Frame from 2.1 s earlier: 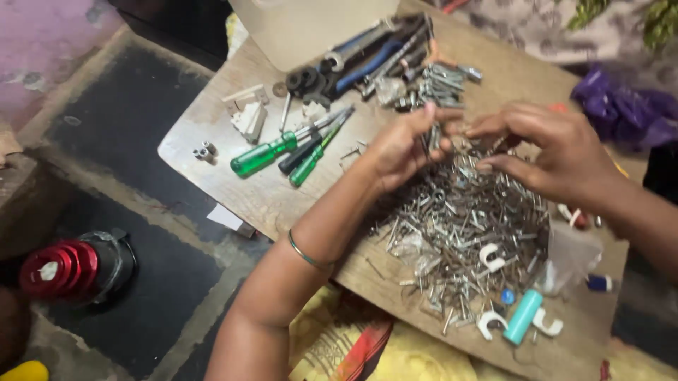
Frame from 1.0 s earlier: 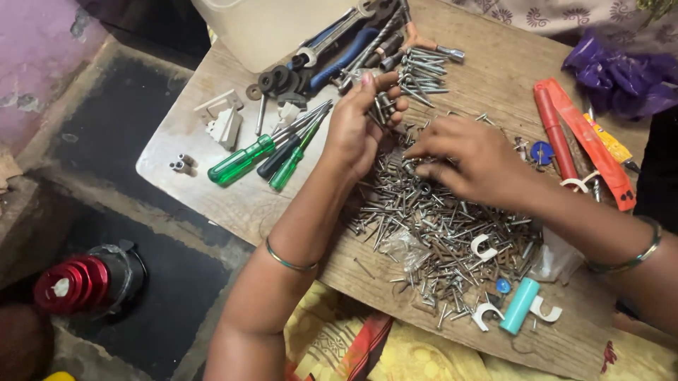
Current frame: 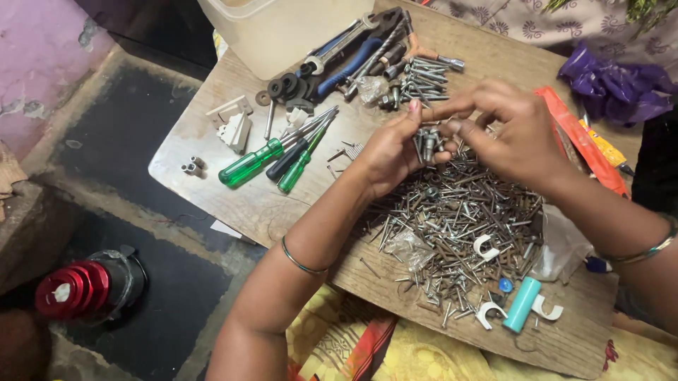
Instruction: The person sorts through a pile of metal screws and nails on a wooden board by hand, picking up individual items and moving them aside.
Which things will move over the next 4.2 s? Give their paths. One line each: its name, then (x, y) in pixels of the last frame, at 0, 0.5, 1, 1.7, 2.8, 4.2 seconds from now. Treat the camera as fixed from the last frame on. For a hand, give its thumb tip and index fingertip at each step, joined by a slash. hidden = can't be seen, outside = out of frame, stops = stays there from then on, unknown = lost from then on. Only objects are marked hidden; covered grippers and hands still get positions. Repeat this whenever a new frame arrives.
handful of hex bolts: (428, 143) (403, 124) (400, 129) (402, 130) (423, 139) (381, 116)
left hand: (415, 98)/(454, 109) (399, 106)/(411, 95) (395, 110)/(407, 99) (396, 112)/(408, 103) (418, 121)/(432, 110) (361, 84)/(391, 85)
right hand: (454, 126)/(439, 110) (511, 135)/(501, 120) (482, 199)/(470, 193) (470, 190)/(460, 174) (475, 182)/(469, 165) (464, 209)/(460, 197)

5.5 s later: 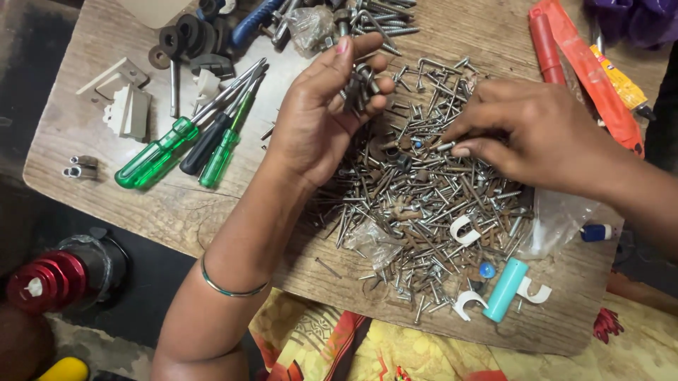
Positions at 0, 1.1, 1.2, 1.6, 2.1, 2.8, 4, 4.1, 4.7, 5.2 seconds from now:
handful of hex bolts: (359, 85) (365, 81) (373, 81) (389, 84) (406, 87) outside (297, 48) (298, 47) (298, 51) (291, 55)
left hand: (343, 42)/(378, 38) (298, 27)/(383, 37) (296, 26)/(393, 38) (309, 25)/(405, 36) (348, 32)/(418, 31) outside (284, 54)/(294, 17) (278, 53)/(293, 10) (279, 51)/(289, 1) (305, 43)/(298, 0)
right hand: (460, 154)/(450, 138) (409, 192)/(396, 183) (408, 192)/(398, 180) (433, 154)/(426, 141) (466, 98)/(442, 71) (501, 145)/(472, 131) (496, 138)/(467, 122) (494, 138)/(464, 122) (495, 131)/(471, 118) (496, 128)/(471, 114)

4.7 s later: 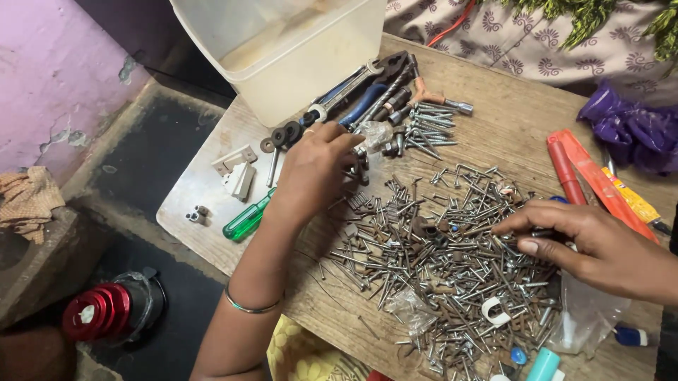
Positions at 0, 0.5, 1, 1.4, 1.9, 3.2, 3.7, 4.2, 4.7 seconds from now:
handful of hex bolts: (356, 164) (354, 176) (353, 188) stops
pile of nails and screws: (450, 260) (450, 260) (450, 260) (466, 271) (476, 305) (451, 315) (451, 305) stops
teal cylinder: (543, 366) (543, 366) (543, 366) (543, 366) (543, 366) outside outside outside outside
white pipe clip: (494, 312) (494, 312) (494, 312) (494, 312) (494, 312) (494, 312) (488, 345) hidden hidden
left hand: (347, 169)/(360, 140) (367, 166)/(366, 141) (380, 201)/(404, 190) (430, 209)/(439, 171) (457, 289)/(461, 234) outside outside outside/(532, 373) (503, 372)/(536, 347)
right hand: (520, 249)/(498, 235) (520, 246)/(499, 231) (532, 229)/(512, 214) (506, 176)/(476, 159) (530, 252)/(467, 226) (593, 271)/(520, 250) (585, 267)/(516, 251) (574, 268)/(520, 247) (538, 261)/(518, 231)

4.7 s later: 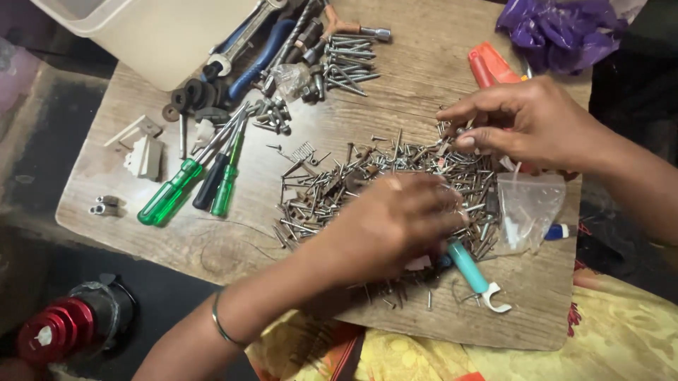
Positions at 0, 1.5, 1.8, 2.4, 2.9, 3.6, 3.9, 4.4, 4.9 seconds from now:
few short silver screws: hidden (356, 126) (366, 133) (374, 143) (374, 142) (347, 127) (349, 130) (355, 131) (356, 131)
left hand: (437, 249)/(461, 218) (343, 121)/(365, 100) (350, 123)/(374, 106) (340, 110)/(381, 113) (337, 108)/(383, 115) (311, 101)/(351, 99) (313, 103)/(354, 102) (318, 101)/(361, 102) (319, 103)/(363, 103)
right hand: (464, 144)/(445, 120) (449, 148)/(430, 134) (449, 167)/(434, 150) (475, 172)/(452, 169) (445, 168)/(419, 164) (470, 165)/(414, 166) (472, 166)/(416, 166) (473, 174)/(424, 183) (437, 177)/(416, 169)

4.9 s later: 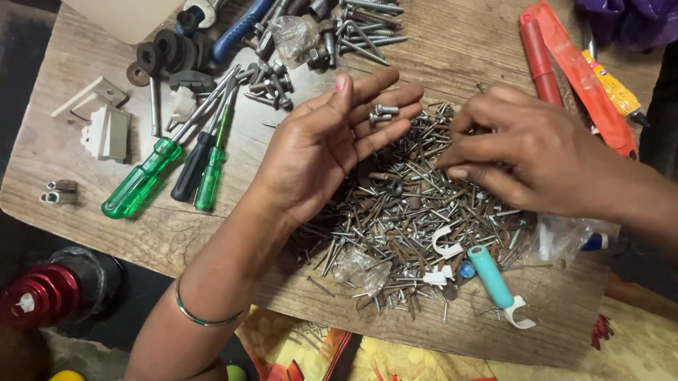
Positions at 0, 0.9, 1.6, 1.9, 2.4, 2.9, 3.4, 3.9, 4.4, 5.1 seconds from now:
few short silver screws: (383, 113) (387, 127) (402, 140) (406, 137) (401, 137) (407, 139) (415, 155) (373, 106) (162, 5) (166, 3)
left hand: (339, 72)/(394, 73) (338, 78)/(391, 80) (372, 103)/(416, 99) (385, 111)/(428, 109) (388, 131)/(423, 101) (398, 129)/(428, 102) (402, 134)/(438, 118) (352, 81)/(391, 69) (85, 4)/outside outside
right hand: (472, 174)/(448, 161) (433, 185)/(442, 161) (468, 135)/(445, 136) (476, 122)/(464, 104) (507, 207)/(484, 192) (498, 207)/(475, 187) (505, 189)/(484, 176) (508, 182)/(482, 169) (376, 57)/(370, 36) (241, 48)/(243, 33)

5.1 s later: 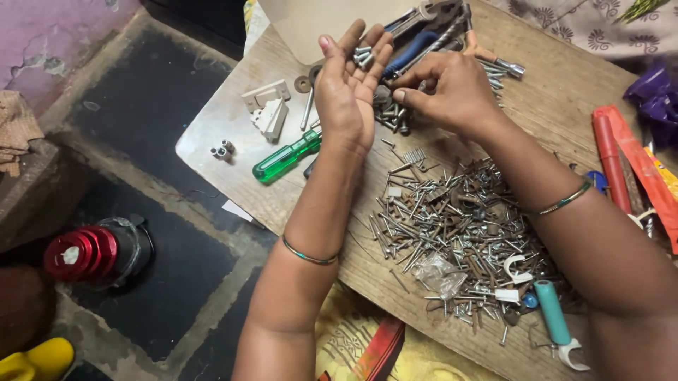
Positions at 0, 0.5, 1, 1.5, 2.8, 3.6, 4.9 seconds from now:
few short silver screws: (363, 56) (373, 61) (400, 60) (486, 123) (534, 165) (547, 158) (550, 157)
clear zip bag: (667, 283) (667, 283) (667, 283) (667, 283) hidden (649, 269) (636, 293)
left hand: (319, 40)/(363, 25) (328, 39)/(374, 30) (356, 31)/(407, 26) (469, 78)/(505, 98) (532, 111)/(544, 144) (549, 91)/(546, 134) (546, 86)/(555, 132)
right hand: (398, 95)/(401, 86) (414, 121)/(400, 119) (456, 187)/(422, 175) (583, 223)/(560, 202) (609, 305)/(596, 291) (653, 250)/(608, 224) (581, 256)/(576, 241)

